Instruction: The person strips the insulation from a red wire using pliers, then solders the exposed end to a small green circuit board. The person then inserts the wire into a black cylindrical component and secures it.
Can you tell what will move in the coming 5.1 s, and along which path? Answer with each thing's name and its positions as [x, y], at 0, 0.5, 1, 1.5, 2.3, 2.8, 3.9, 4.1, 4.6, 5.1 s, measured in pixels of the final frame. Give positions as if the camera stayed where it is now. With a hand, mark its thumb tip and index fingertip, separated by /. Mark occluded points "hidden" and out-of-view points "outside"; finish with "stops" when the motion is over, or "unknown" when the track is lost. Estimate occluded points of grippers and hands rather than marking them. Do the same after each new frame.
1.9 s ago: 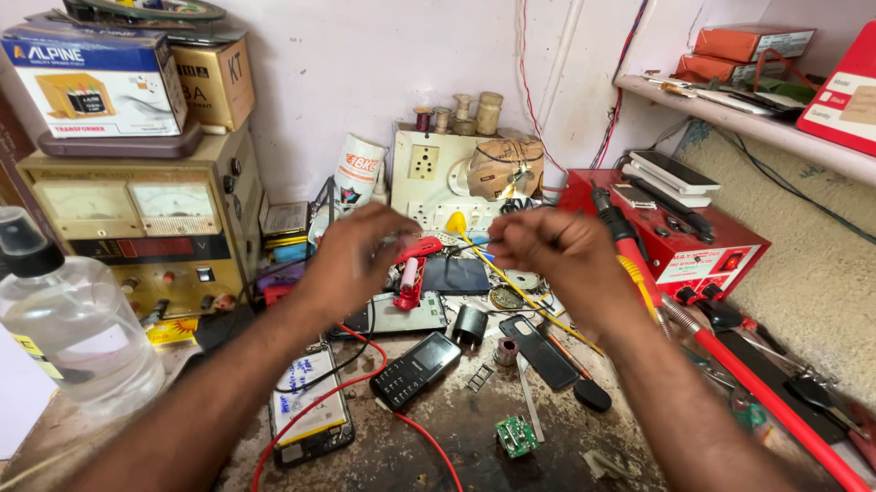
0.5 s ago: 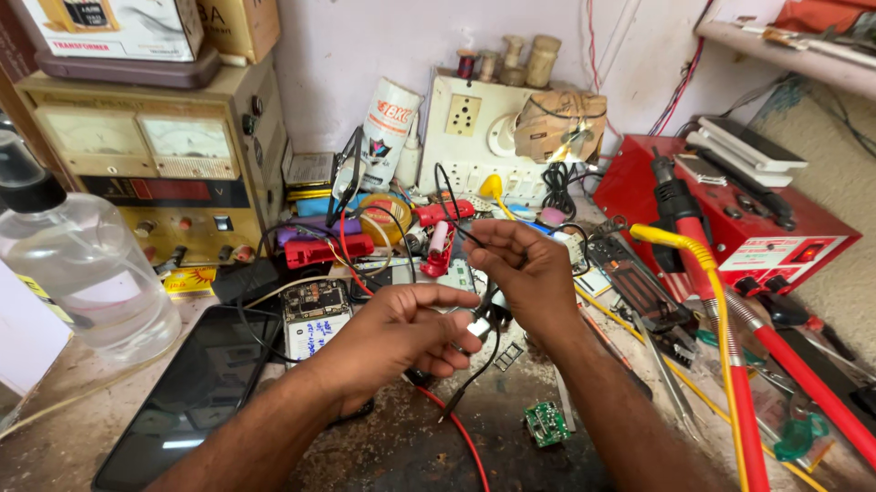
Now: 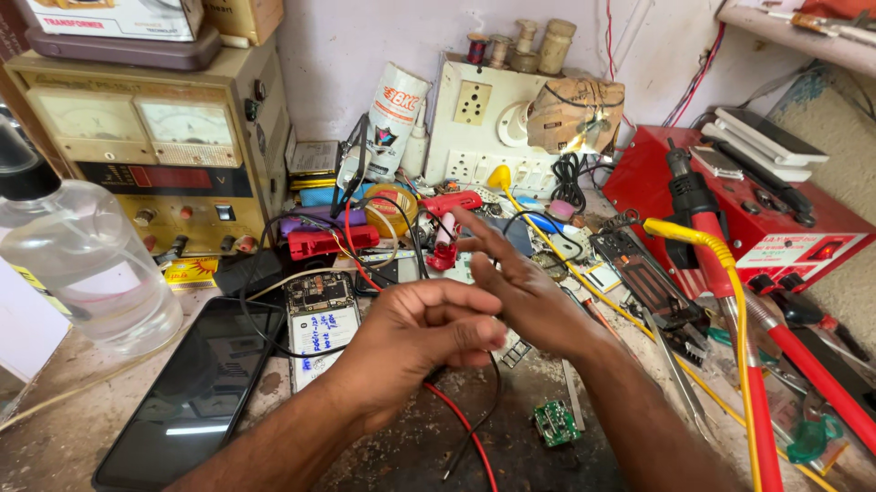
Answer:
thin black charging cable: [490, 376] [471, 364] [482, 373] [481, 377] [502, 367] [502, 367] [495, 370] [493, 369] [495, 370] [481, 357]
green-handled wire stripper pliers: [810, 435] [810, 435] [810, 435] [810, 435] [810, 435] [810, 435] [847, 449] [817, 405] [769, 394] [475, 270]
left hand: [485, 323]/[494, 310] [437, 277]/[441, 268] [442, 291]/[444, 278] [450, 298]/[446, 289] [460, 294]/[460, 287] [461, 304]/[468, 297] [475, 320]/[489, 303] [474, 312]/[488, 310] [470, 305]/[478, 312] [425, 271]/[438, 275]
right hand: [474, 258]/[460, 210] [454, 295]/[449, 285] [465, 288]/[452, 288] [482, 336]/[486, 325] [583, 316]/[564, 291] [576, 319]/[568, 295] [837, 455]/[874, 443] outside [827, 437]/[820, 407] [479, 308]/[521, 258]

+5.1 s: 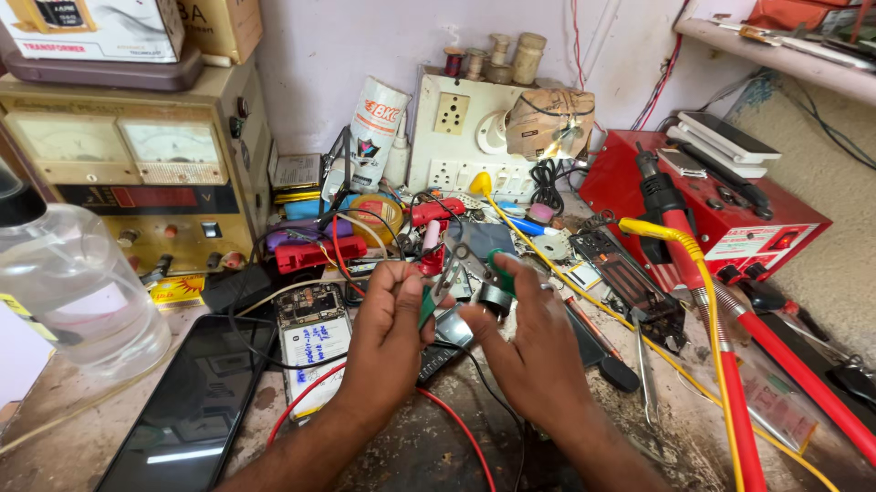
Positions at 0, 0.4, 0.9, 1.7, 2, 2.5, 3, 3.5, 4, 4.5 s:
thin black charging cable: [472, 361] [427, 340] [443, 342] [444, 345] [453, 343] [456, 346] [452, 347] [458, 346] [460, 347] [452, 347]
green-handled wire stripper pliers: [463, 277] [478, 298] [462, 330] [481, 332] [479, 328] [483, 331] [481, 330] [484, 334] [506, 323] [480, 326]
left hand: [415, 281]/[427, 285] [419, 278]/[431, 280] [432, 283]/[438, 283] [436, 286]/[446, 292] [441, 289]/[449, 288] [441, 296]/[444, 290] [436, 293]/[444, 292] [440, 298]/[446, 293] [437, 291]/[445, 287] [430, 287]/[437, 272]
right hand: [468, 314]/[505, 264] [444, 356]/[474, 257] [462, 391]/[456, 282] [476, 376]/[464, 287] [475, 382]/[467, 283] [481, 379]/[474, 292] [475, 384]/[453, 306] [480, 390]/[475, 297] [485, 354]/[474, 303] [459, 370]/[465, 296]

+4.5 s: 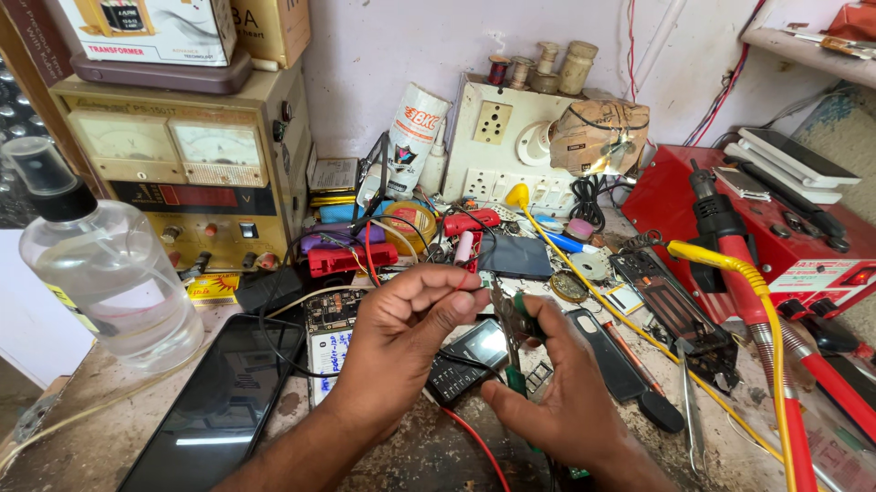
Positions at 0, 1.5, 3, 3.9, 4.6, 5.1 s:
thin black charging cable: [486, 368] [477, 361] [457, 358] [492, 378] [495, 368] [493, 368]
green-handled wire stripper pliers: [516, 344] [509, 346] [515, 359] [566, 347] [526, 356] [529, 357]
left hand: [466, 301]/[474, 286] [464, 300]/[461, 286] [465, 297]/[472, 298] [471, 299]/[479, 296] [493, 322]/[497, 314] [490, 322]/[496, 316]
right hand: [491, 391]/[502, 312] [488, 377]/[515, 310] [531, 380]/[486, 357] [552, 355]/[531, 324] [507, 406]/[518, 328] [508, 401]/[524, 326]

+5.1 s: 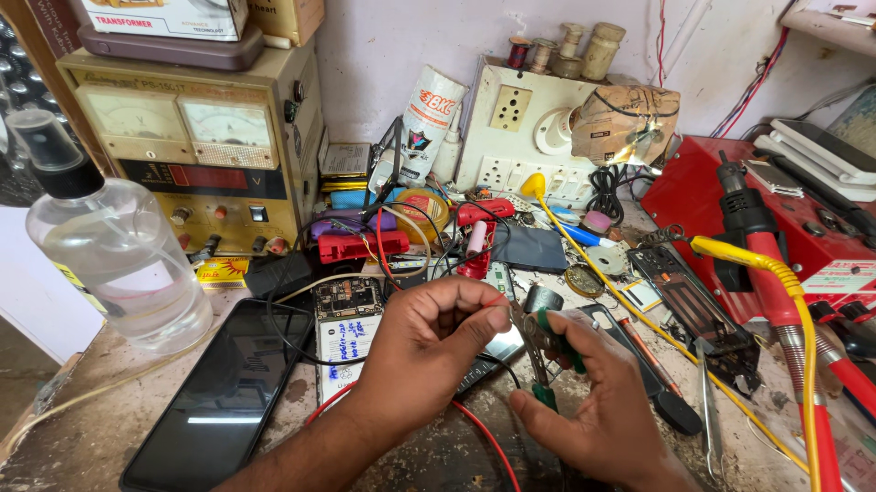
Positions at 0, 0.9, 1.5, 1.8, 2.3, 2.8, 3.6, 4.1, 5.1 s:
green-handled wire stripper pliers: [541, 355] [544, 354] [666, 302] [574, 354] [547, 358] [545, 358] [544, 358] [546, 359] [629, 350]
right hand: [518, 400]/[537, 323] [518, 383]/[542, 318] [612, 302]/[600, 297] [552, 374]/[545, 339] [525, 400]/[528, 337] [522, 398]/[526, 341] [522, 389]/[549, 336] [525, 389]/[548, 340] [594, 370]/[622, 305]

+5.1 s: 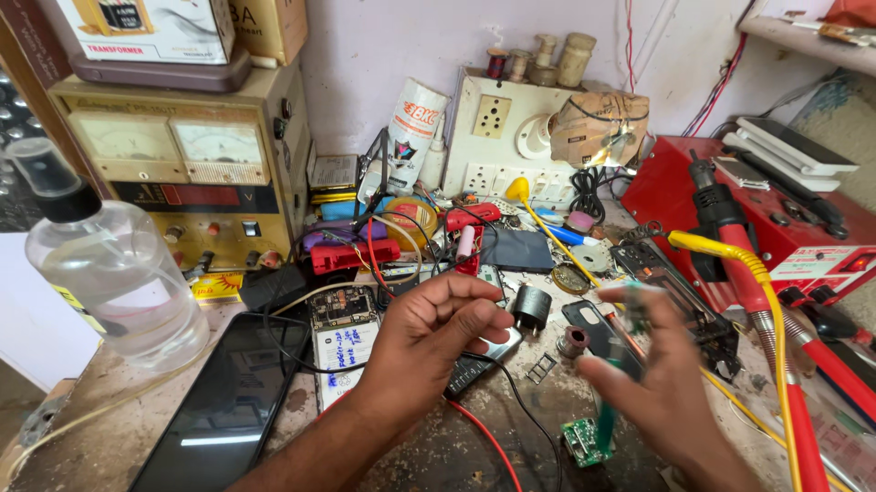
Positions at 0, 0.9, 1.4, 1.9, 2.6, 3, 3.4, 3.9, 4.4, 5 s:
thin black charging cable: [501, 368] [514, 375] [513, 373] [502, 369] [508, 371] [510, 372] [510, 374] [511, 377] stops
green-handled wire stripper pliers: [616, 342] [808, 314] stops
round tin of soldering flux: [571, 279] [571, 279] [571, 279] [572, 274] [545, 329] [543, 342] [550, 344] [552, 344] [546, 349] [557, 345]
left hand: [487, 306]/[498, 297] [495, 318]/[500, 309] [495, 321]/[498, 325] [490, 316]/[494, 308] [505, 330]/[503, 335] [504, 338]/[498, 341] [508, 340]/[506, 347] [509, 341]/[509, 351] [509, 342]/[507, 350] [508, 337]/[510, 341]
right hand: [585, 363]/[609, 299] [806, 447]/[832, 409] [581, 304]/[584, 275] [566, 293]/[576, 258] [532, 370]/[561, 296] [525, 385]/[564, 308] [529, 386]/[575, 307] [532, 388]/[577, 307] [528, 394]/[572, 312] [539, 389]/[557, 303]

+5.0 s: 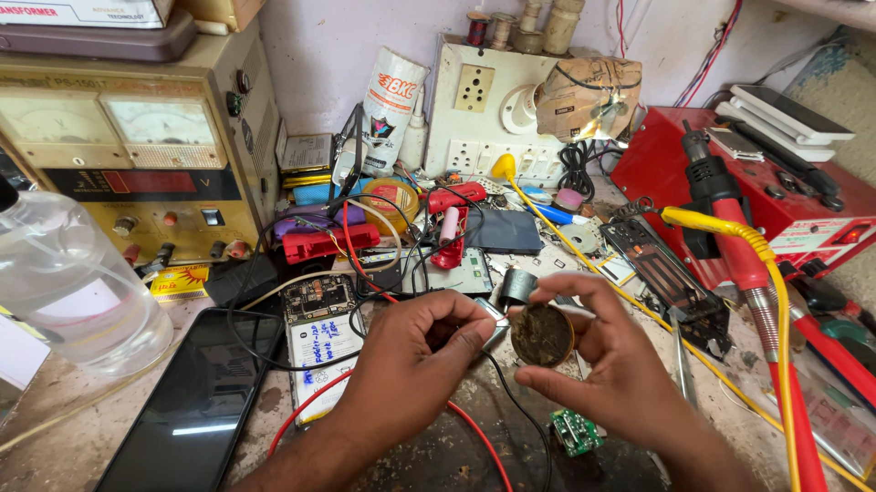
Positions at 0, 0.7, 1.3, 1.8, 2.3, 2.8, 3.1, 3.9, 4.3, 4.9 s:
thin black charging cable: [498, 373] [511, 426] [491, 431] [495, 445] [494, 447] [493, 445] [494, 424] [501, 416] stops
round tin of soldering flux: [542, 335] [543, 386] stops
yellow soldering iron: [688, 219] [688, 219] [772, 258] [689, 359] [682, 359] [685, 358] [708, 359] stops
left hand: [490, 327]/[492, 331] [495, 395]/[495, 387] [492, 376]/[481, 373] [492, 378]/[480, 374] [491, 378]/[479, 374] [490, 375]/[481, 368] [485, 362]/[482, 369] [490, 366]/[494, 370] stops
right hand: [524, 381]/[542, 289] [658, 274]/[682, 249] [782, 241]/[744, 265] [687, 360]/[674, 343] [677, 354]/[665, 345] [682, 357]/[669, 344] [728, 353]/[704, 343] [734, 360]/[715, 352] stops

